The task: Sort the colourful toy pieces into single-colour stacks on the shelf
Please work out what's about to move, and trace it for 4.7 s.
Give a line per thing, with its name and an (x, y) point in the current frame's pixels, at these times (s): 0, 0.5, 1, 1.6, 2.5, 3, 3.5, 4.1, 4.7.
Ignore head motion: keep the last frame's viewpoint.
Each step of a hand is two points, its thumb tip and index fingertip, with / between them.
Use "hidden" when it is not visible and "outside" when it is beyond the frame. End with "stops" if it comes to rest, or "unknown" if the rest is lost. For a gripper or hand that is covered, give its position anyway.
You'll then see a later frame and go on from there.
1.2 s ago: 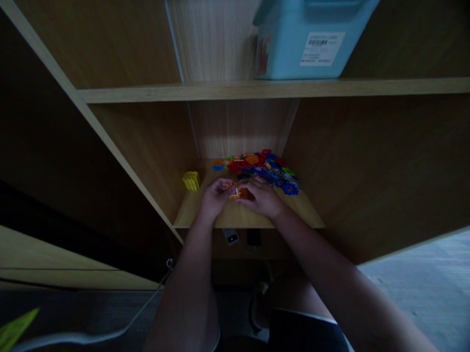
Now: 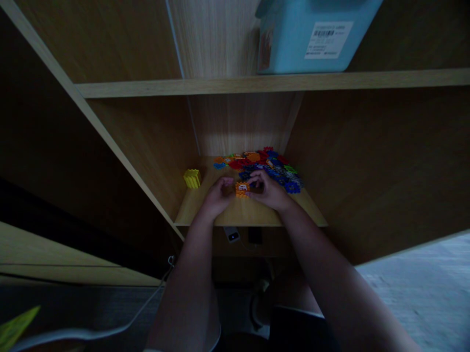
orange toy piece with white centre: hidden hidden hidden hidden hidden (257, 168) (239, 184) (237, 182) (241, 184)
left hand: (234, 194)/(234, 182) (235, 197)/(237, 184) (236, 197)/(239, 185) (236, 196)/(238, 185) (235, 192)/(237, 185) (232, 187)/(234, 182) (237, 183)/(232, 177) (236, 185)/(227, 176) (231, 183)/(229, 179)
right hand: (246, 193)/(251, 178) (246, 194)/(250, 179) (246, 194)/(248, 181) (246, 197)/(247, 180) (257, 170)/(263, 168) (263, 171)/(263, 167) (245, 187)/(240, 188) (241, 192)/(240, 186) (246, 192)/(247, 184)

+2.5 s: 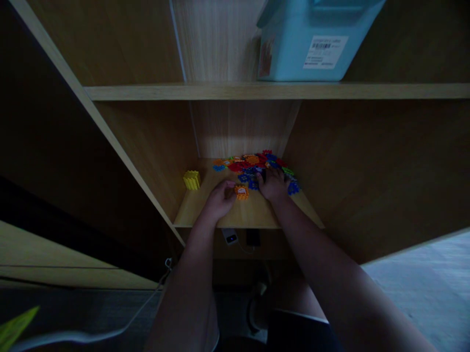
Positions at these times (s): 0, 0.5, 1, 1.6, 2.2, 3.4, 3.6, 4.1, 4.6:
orange toy piece with white centre: hidden (256, 171) (239, 186) (236, 185) (240, 186) stops
left hand: (234, 194)/(236, 187) (231, 189)/(233, 185) (237, 185)/(231, 179) (235, 187)/(227, 178) (230, 185)/(229, 181) (237, 197)/(236, 186) (238, 197)/(236, 186) (236, 199)/(237, 186) (234, 200)/(237, 188)
right hand: (256, 173)/(262, 170) (262, 173)/(262, 170) (245, 190)/(239, 190) (240, 194)/(240, 188) (245, 194)/(246, 186) (246, 196)/(246, 186) (247, 196)/(246, 186) (250, 200)/(245, 185) (248, 200)/(245, 185)

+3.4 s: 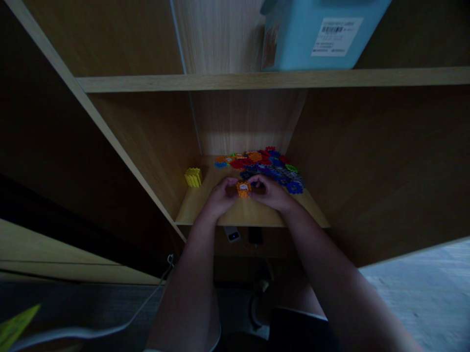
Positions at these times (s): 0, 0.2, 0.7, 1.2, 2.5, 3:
right hand: (249, 193)/(248, 184) (249, 193)/(249, 184) (252, 198)/(248, 182) (250, 198)/(247, 182) (256, 179)/(253, 179) (256, 176)/(253, 170)

